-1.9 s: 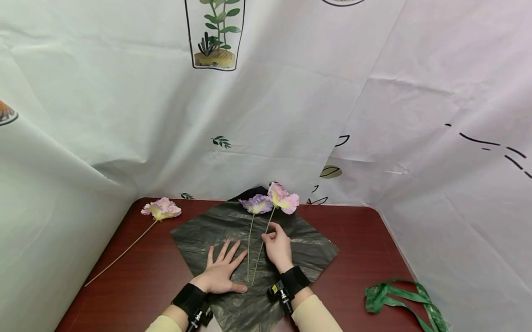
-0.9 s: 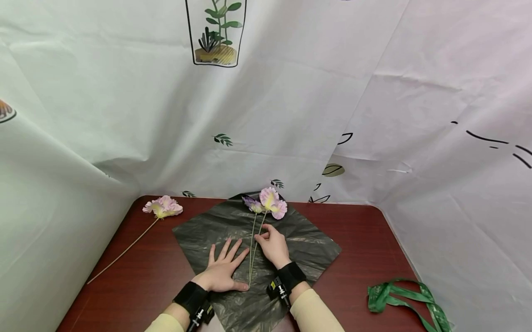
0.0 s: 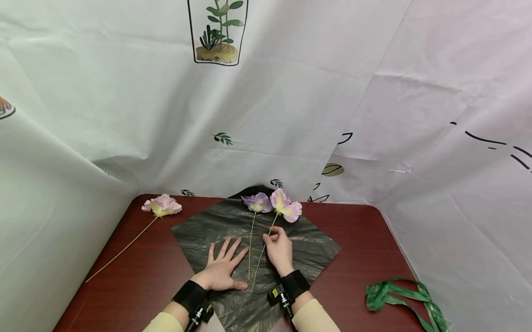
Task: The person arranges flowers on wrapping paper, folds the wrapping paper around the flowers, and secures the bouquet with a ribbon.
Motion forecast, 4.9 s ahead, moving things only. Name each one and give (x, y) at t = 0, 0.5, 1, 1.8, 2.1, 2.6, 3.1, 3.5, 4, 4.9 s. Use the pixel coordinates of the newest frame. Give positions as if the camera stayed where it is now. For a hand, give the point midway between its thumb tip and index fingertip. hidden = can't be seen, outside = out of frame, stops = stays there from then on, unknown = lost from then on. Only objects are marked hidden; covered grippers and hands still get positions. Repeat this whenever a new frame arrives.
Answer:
pink artificial flower: (281, 209) (271, 201) (269, 205) stops
left hand: (249, 269) (249, 268) (249, 268) (249, 268) (250, 269) (249, 269) (249, 269) (248, 268) (236, 256) (118, 253)
right hand: (268, 234) (260, 228) (260, 227) (262, 229) (264, 230) (294, 243) (289, 260) stops

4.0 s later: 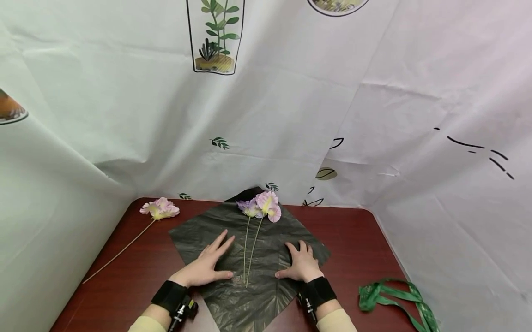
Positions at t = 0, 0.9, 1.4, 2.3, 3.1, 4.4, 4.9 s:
pink artificial flower: (158, 212) (157, 212) (158, 212) (172, 192) (241, 196) (247, 199) (255, 199)
left hand: (232, 256) (116, 254) (116, 258) (142, 242) (231, 251) (246, 249) (247, 249)

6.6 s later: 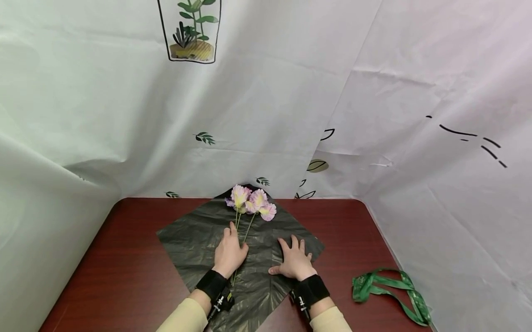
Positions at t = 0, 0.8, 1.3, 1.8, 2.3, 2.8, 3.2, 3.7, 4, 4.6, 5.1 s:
left hand: (238, 234) (232, 281) (221, 316) (216, 312) (207, 297) (212, 294) (218, 295) (220, 294) (219, 288) (212, 289) (201, 287)
right hand: (275, 257) (276, 258) (276, 258) (276, 259) (278, 260) (289, 278) (290, 280) (286, 283) (279, 291) (282, 284) (289, 287)

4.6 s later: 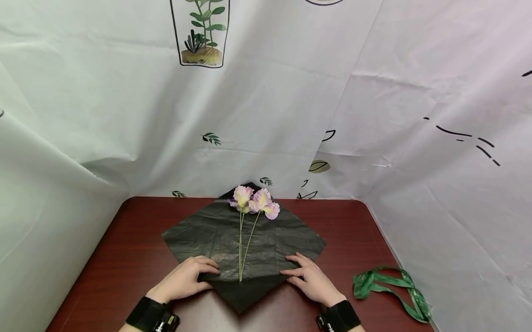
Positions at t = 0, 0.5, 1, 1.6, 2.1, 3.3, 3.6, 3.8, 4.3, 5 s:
left hand: (217, 284) (207, 281) (212, 267) (208, 259) (210, 254) (245, 285) (244, 286) (244, 285) (234, 280) (217, 273)
right hand: (285, 280) (292, 283) (294, 282) (294, 274) (295, 272) (245, 280) (232, 295) (242, 289) (270, 281) (281, 276)

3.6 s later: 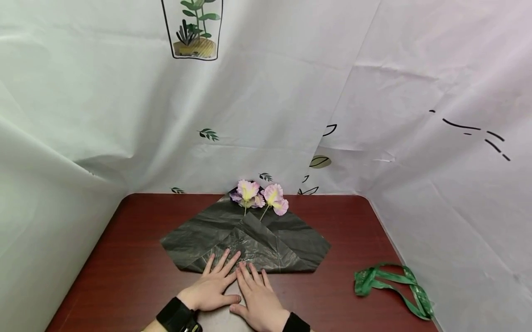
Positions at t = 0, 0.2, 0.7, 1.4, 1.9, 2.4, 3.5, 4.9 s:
black wrapping paper: (246, 237) (246, 237) (246, 238) (246, 238) (246, 238) (246, 239) (244, 244) (245, 249)
left hand: (243, 284) (244, 283) (233, 278) (216, 271) (217, 272) (208, 273) (207, 283) (216, 294)
right hand: (231, 293) (242, 287) (270, 279) (281, 274) unknown

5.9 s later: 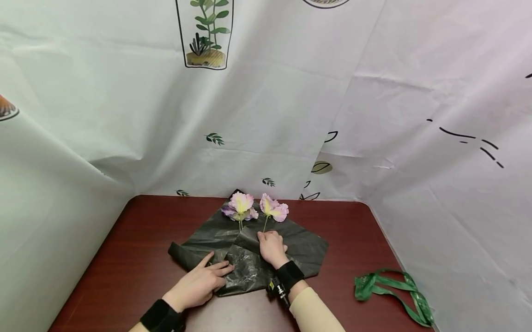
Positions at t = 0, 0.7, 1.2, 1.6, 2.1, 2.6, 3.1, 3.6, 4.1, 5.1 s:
pink artificial flower: (272, 209) (261, 208) (262, 212) (258, 210) stops
black wrapping paper: (249, 251) (248, 251) (248, 251) (249, 254) (263, 250) (261, 249) stops
left hand: (212, 295) (210, 294) (213, 288) (219, 290) (245, 278) (246, 262) (246, 271) (261, 272) (264, 272) (267, 269)
right hand: (260, 237) (254, 236) (257, 235) (246, 273) (245, 280) (246, 282) (252, 283) (254, 281) (257, 274) (263, 284)

